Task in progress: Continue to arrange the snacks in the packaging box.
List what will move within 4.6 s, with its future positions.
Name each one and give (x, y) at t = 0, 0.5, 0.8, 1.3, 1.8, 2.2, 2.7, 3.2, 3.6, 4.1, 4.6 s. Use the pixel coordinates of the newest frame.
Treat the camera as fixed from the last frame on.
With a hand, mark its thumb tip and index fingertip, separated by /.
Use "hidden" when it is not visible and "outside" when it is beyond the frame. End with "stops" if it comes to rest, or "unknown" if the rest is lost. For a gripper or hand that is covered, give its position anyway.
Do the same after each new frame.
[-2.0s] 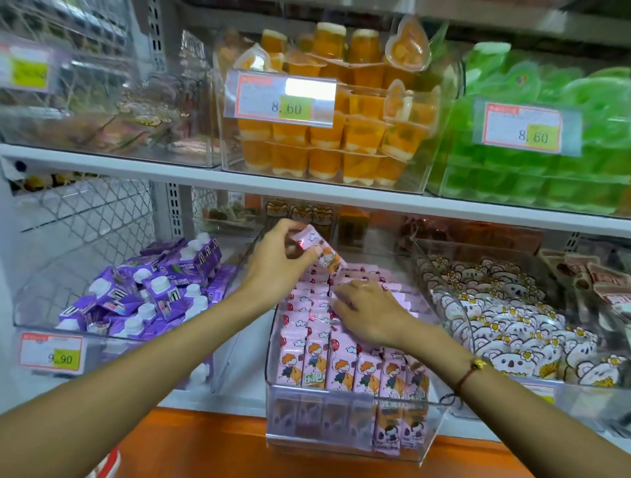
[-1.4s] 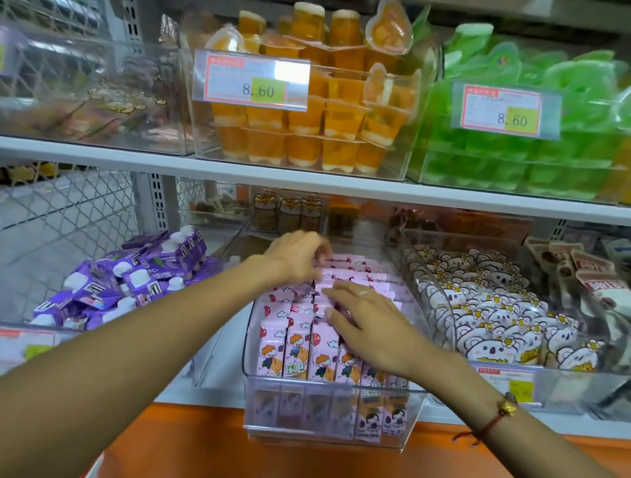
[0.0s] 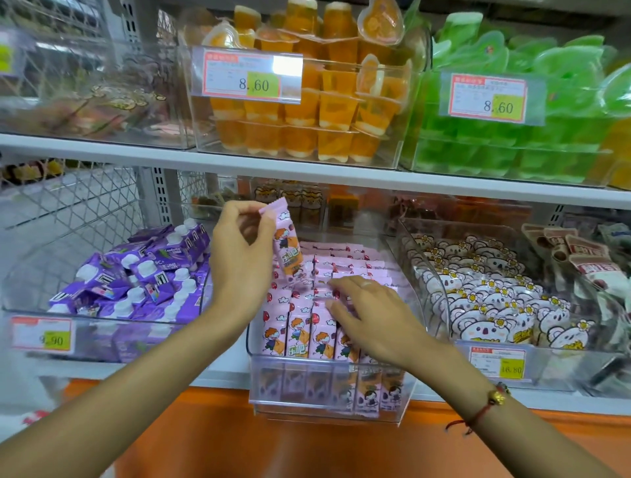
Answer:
pink cartoon snack packet: (285, 239) (315, 267) (363, 251) (347, 260) (343, 266) (331, 268) (334, 276) (330, 246) (317, 257) (296, 233) (314, 257)
left hand: (269, 208)/(268, 208) (293, 237)/(296, 229) (312, 274)/(323, 251) (330, 285)/(328, 265) (339, 285)/(330, 251) (315, 285)/(320, 254) (327, 257)/(324, 260) (328, 269)/(327, 236) (315, 243)/(318, 241) (293, 241)/(287, 208) (312, 254)/(319, 228)
right hand: (326, 296)/(326, 275) (315, 288)/(307, 270) (349, 262)/(353, 252) (359, 253)/(348, 241) (355, 257)/(346, 247) (334, 293)/(339, 253) (342, 264)/(333, 267) (333, 278)/(335, 246) (337, 279)/(334, 242) (333, 278)/(339, 244) (330, 296)/(319, 283)

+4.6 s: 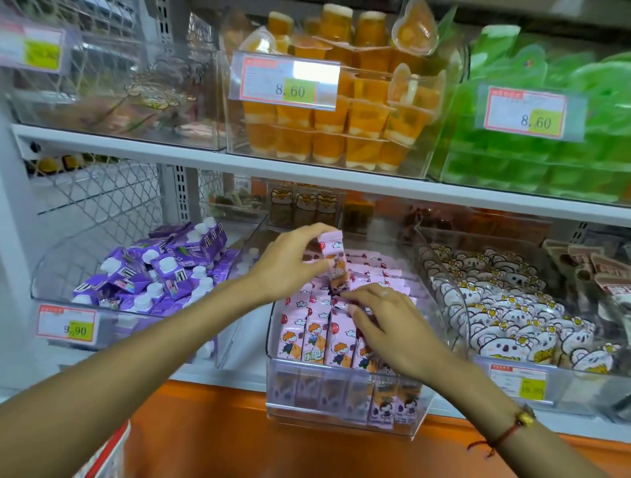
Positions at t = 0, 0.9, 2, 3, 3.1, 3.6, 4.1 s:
pink cartoon snack packet: hidden (341, 285) (332, 265) (369, 272) (369, 273) (357, 262) (356, 272)
left hand: (332, 260)/(341, 234) (343, 270)/(352, 269) (316, 230)/(326, 224) (371, 304)/(358, 267) (362, 293)/(355, 267) (360, 284)/(347, 254) (358, 292)/(354, 257)
right hand: (349, 302)/(337, 289) (351, 311)/(345, 280) (339, 282)/(343, 246) (362, 277)/(364, 269) (370, 273)/(361, 263) (360, 276)/(363, 249) (350, 290)/(364, 268)

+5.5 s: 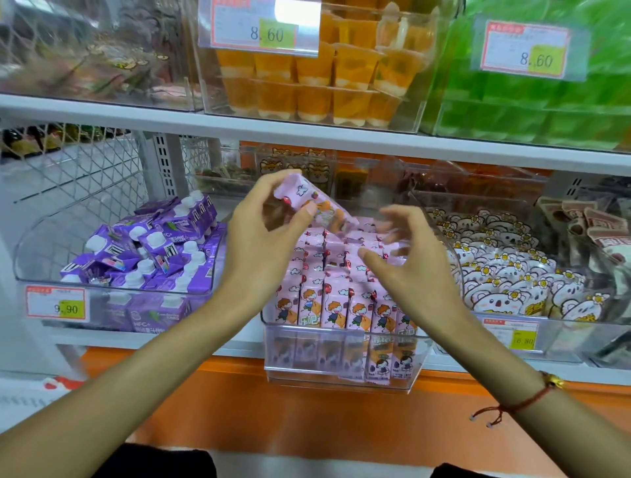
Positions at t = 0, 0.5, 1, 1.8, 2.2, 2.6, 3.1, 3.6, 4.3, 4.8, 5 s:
pink cartoon snack packet: (315, 203) (329, 238) hidden hidden hidden hidden hidden hidden hidden hidden hidden
pink cartoon snack packet: hidden hidden hidden (327, 235) (333, 245) (353, 254) (352, 237) (357, 249) (349, 240) (359, 231) (343, 230)
left hand: (314, 204)/(305, 177) (331, 232)/(339, 201) (341, 264)/(344, 245) (321, 196)/(323, 198) (319, 203)/(326, 201) (333, 248)/(338, 228) (349, 261)/(341, 231) (374, 276)/(355, 239) (353, 262)/(358, 227) (352, 258)/(358, 214) (339, 229)/(327, 202)
right hand: (360, 248)/(370, 213) (334, 296)/(335, 261) (342, 292)/(336, 263) (350, 291)/(339, 272) (340, 250)/(334, 230) (351, 244)/(348, 242) (373, 233)/(356, 226) (356, 241)/(369, 241) (353, 262)/(365, 246) (359, 260)/(374, 254) (360, 248)/(352, 226)

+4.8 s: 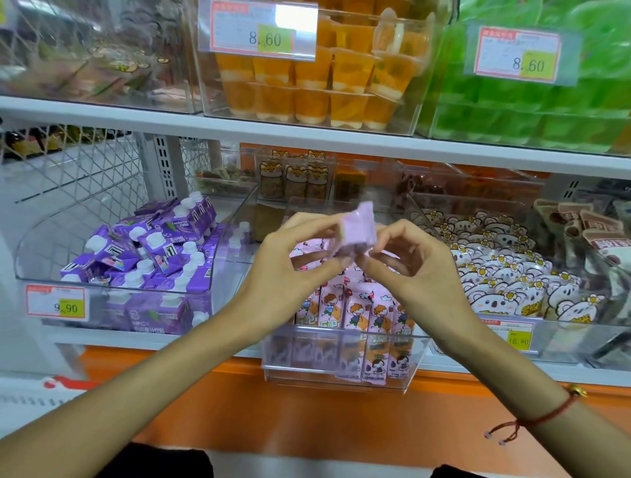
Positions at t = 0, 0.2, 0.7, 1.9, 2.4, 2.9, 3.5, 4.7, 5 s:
pink cartoon snack packet: (355, 232) (339, 231) (330, 234) (333, 259) hidden hidden hidden hidden hidden
pink cartoon snack packet: (330, 309) (330, 309) (330, 309) (330, 309) (330, 309) (334, 309) (330, 302) (336, 259) (351, 257)
left hand: (348, 259)/(354, 214) (335, 230)/(324, 203) (328, 232)/(324, 224) (346, 245)/(344, 219) (329, 280)/(340, 265) (340, 281)/(346, 274) (335, 271)/(337, 261) (323, 219)/(326, 209) (336, 246)/(335, 221)
right hand: (355, 261)/(369, 254) (356, 248)/(348, 226) (348, 253)/(345, 228) (338, 309)/(332, 279) (338, 307)/(333, 275) (349, 299)/(337, 275) (350, 299)/(345, 273) (336, 261)/(330, 249) (346, 254)/(342, 254)

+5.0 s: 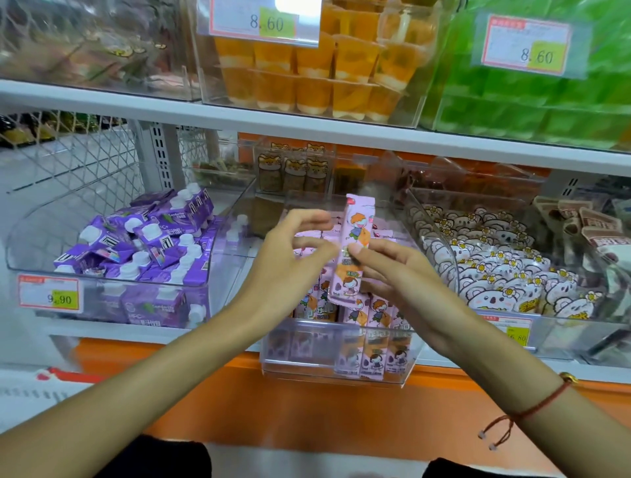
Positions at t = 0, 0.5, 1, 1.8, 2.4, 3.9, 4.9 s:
pink cartoon snack packet: (352, 250) (356, 240) (353, 242) (351, 240) (345, 252) (335, 283) (331, 307)
left hand: (337, 240)/(335, 214) (350, 252)/(350, 226) (361, 262)/(351, 228) (337, 260)/(349, 225) (341, 237)/(340, 236) (340, 274)/(351, 244) (285, 251)/(285, 211)
right hand: (347, 248)/(342, 248) (374, 224)/(358, 219) (362, 231)/(362, 222) (347, 262)/(351, 229) (354, 243)/(345, 235) (357, 294)/(344, 266) (369, 238)/(359, 227)

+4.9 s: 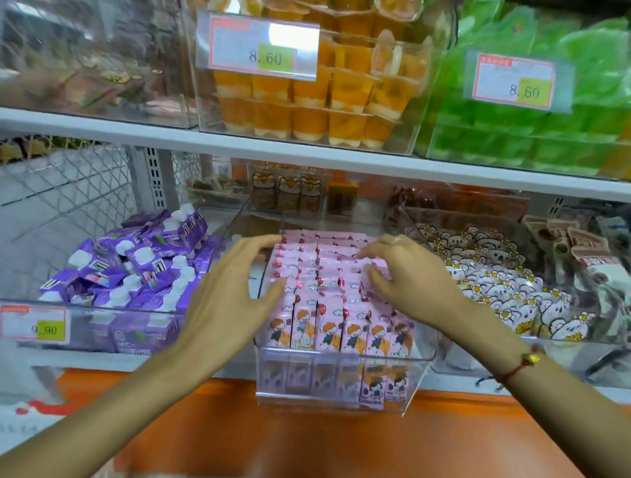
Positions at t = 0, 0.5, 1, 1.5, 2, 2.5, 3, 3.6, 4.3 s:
pink cartoon snack packet: hidden hidden (347, 217) (360, 282) (359, 278) (357, 260) (355, 260) (346, 254) (352, 257)
left hand: (283, 276)/(283, 235) (277, 277)/(274, 255) (278, 274)/(274, 254) (337, 274)/(326, 244) (365, 298)/(354, 268) (353, 293)/(342, 255) (358, 286)/(344, 256) (340, 271)/(344, 242) (312, 218)/(336, 257)
right hand: (366, 261)/(356, 249) (345, 237)/(346, 233) (356, 203)/(355, 204) (387, 242)/(382, 243) (397, 240)/(376, 246) (350, 261)/(360, 244) (348, 264)/(358, 245) (346, 282)/(348, 246) (363, 275)/(362, 244)

